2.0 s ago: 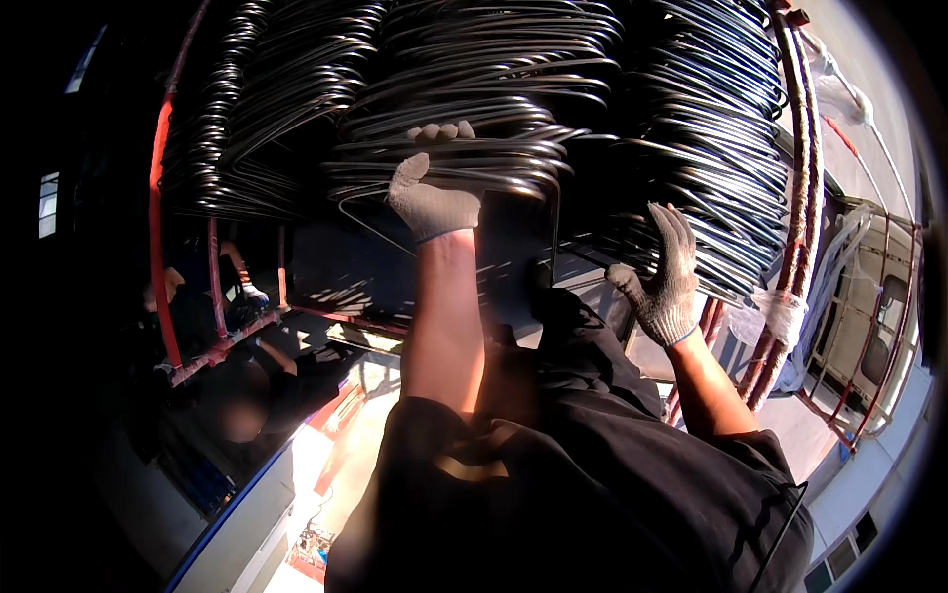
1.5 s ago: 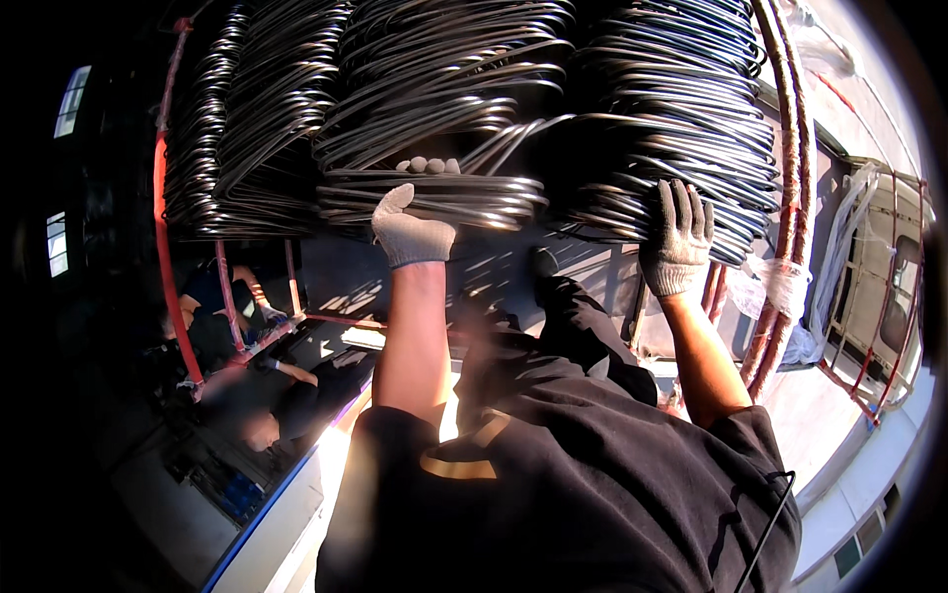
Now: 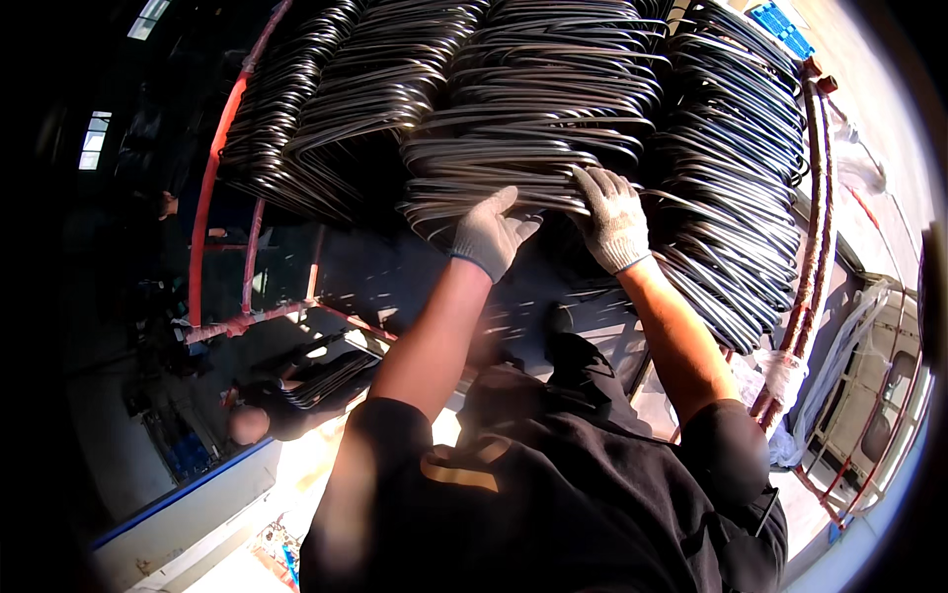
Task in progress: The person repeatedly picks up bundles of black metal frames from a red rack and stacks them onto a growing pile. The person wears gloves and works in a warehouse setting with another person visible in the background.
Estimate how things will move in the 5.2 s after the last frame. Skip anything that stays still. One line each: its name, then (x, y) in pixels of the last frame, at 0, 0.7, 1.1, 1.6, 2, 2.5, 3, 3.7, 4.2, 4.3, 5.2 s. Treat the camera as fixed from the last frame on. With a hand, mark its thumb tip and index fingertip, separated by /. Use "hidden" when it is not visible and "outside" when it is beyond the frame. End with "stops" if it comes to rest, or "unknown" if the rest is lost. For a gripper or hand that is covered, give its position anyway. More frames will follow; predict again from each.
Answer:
bundle of black metal frames: (496, 190) (520, 198) (520, 198) hidden hidden hidden hidden hidden hidden hidden hidden
bundle of black metal frames: hidden (341, 385) (341, 385) (341, 385) (329, 401) (344, 398) (346, 404) (359, 396) (466, 274) (477, 255) (480, 226)
left hand: (507, 192)/(515, 187) (490, 223)/(490, 221) (358, 303)/(352, 299) (285, 420)/(286, 427) (247, 428)/(255, 421) (252, 415)/(259, 391) (257, 421)/(259, 397) (298, 421)/(299, 395) (456, 266)/(465, 249) (476, 245)/(483, 227) (483, 217)/(490, 201)
right hand: (577, 211)/(580, 168) (600, 211)/(597, 168) (580, 217)/(593, 171) (565, 220)/(574, 169) (558, 208)/(559, 157) (551, 205)/(553, 166) (527, 213)/(532, 171) (531, 222)/(519, 187) (691, 311)/(719, 272) (699, 311)/(721, 272) (704, 302)/(722, 266)

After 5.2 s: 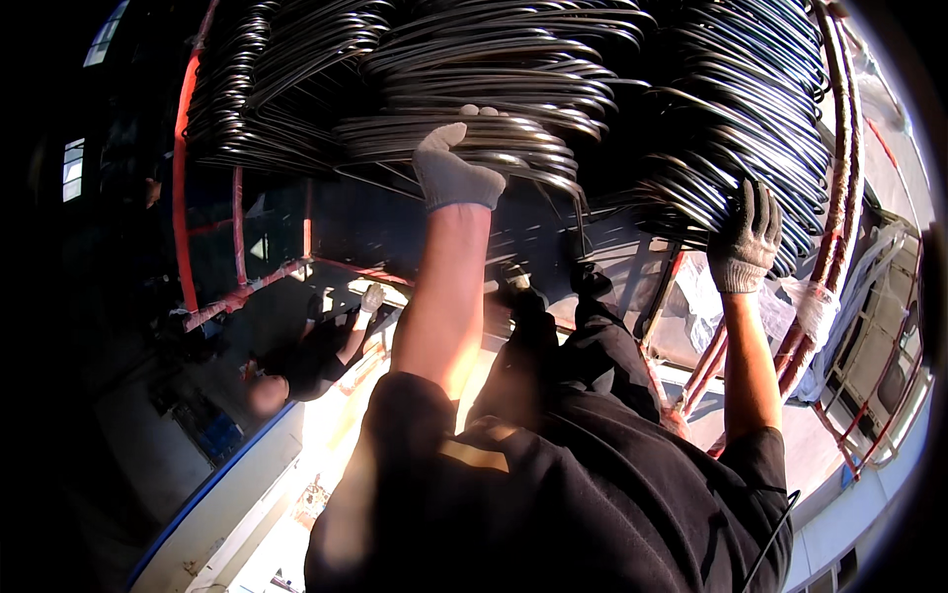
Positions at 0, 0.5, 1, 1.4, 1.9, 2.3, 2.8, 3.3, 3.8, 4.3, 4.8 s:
bundle of black metal frames: (467, 148) (479, 159) (491, 170) (488, 167) (481, 149) (480, 161) (480, 161) (480, 161) hidden hidden hidden
bundle of black metal frames: hidden hidden hidden hidden hidden hidden (305, 393) (305, 393) (305, 393) (313, 407) (282, 419)
left hand: (460, 132)/(467, 113) (468, 144)/(479, 125) (485, 152)/(507, 149) (476, 146)/(486, 142) (470, 140)/(477, 134) (453, 150)/(471, 157) (432, 212)/(445, 215) (364, 338)/(369, 337) (289, 371)/(287, 370) (265, 363)/(248, 365) (256, 404)/(248, 400)
right hand: (731, 221)/(750, 179) (738, 218)/(751, 176) (728, 213)/(745, 175) (735, 218)/(750, 175) (729, 214)/(749, 175) (730, 218)/(751, 181) (706, 236)/(740, 193) (566, 251)/(577, 188) (404, 273)/(382, 258) (388, 278)/(375, 265) (426, 256)/(424, 249)

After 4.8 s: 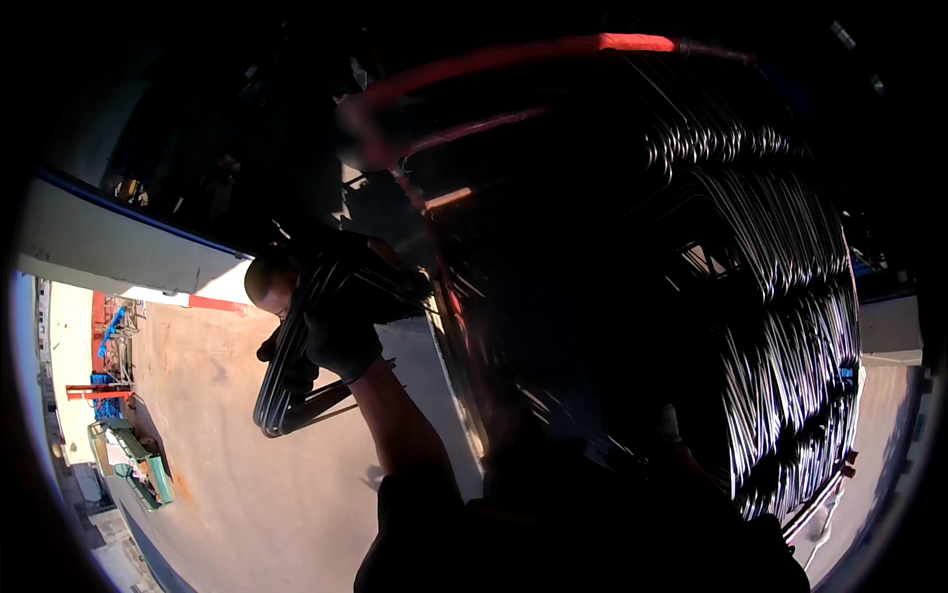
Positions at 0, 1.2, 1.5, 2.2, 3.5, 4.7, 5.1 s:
bundle of black metal frames: (314, 338) (587, 521) (618, 542) (658, 556) (706, 540) stops
left hand: (331, 298)/(318, 272) (614, 567)/(623, 534) (651, 592)/(675, 573) outside/(692, 587) (689, 544)/(687, 539) (640, 509)/(641, 503) (555, 440)/(554, 435)
right hand: (626, 408)/(627, 402) (637, 489)/(614, 488) (634, 529)/(615, 520) (642, 554)/(641, 551) (708, 562)/(707, 553) (671, 561)/(669, 559) (667, 496)/(667, 491)

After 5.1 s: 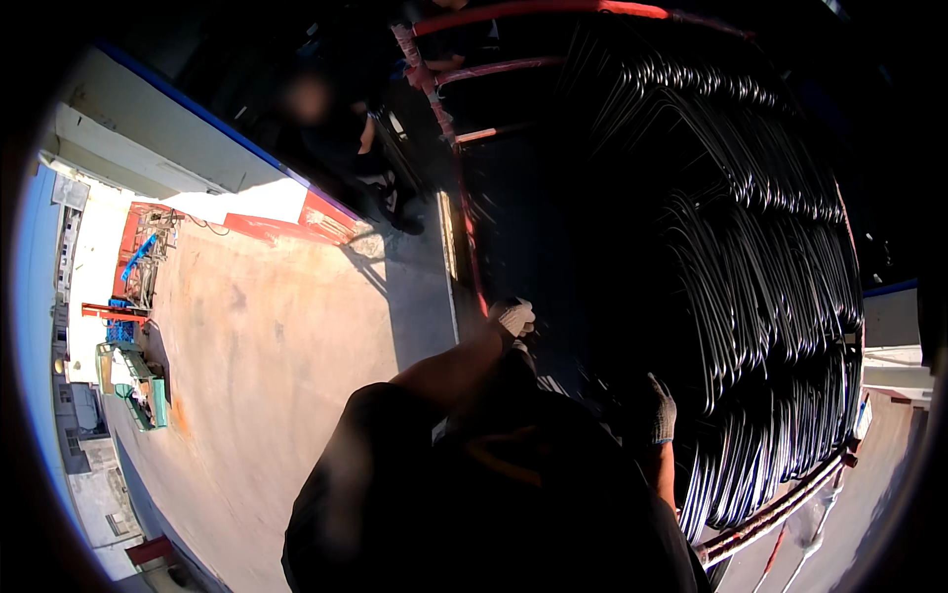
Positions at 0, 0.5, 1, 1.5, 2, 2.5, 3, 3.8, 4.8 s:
bundle of black metal frames: hidden (359, 178) (359, 178) (370, 190) (341, 206) (367, 206) (418, 173) (496, 141) (573, 134)
left hand: (530, 320)/(530, 316) (470, 255)/(469, 253) (412, 139)/(417, 141) (372, 90)/(373, 84) (368, 123)/(356, 116) (371, 76)/(393, 60) (448, 50)/(474, 48) (546, 46)/(562, 49) (574, 57)/(579, 68)
right hand: (638, 381)/(640, 378) (588, 238)/(576, 243) (550, 148)/(546, 151) (542, 155)/(538, 156) (370, 69)/(374, 62) (455, 127)/(454, 131) (493, 160)/(476, 166) (559, 130)/(551, 121) (614, 132)/(597, 121)

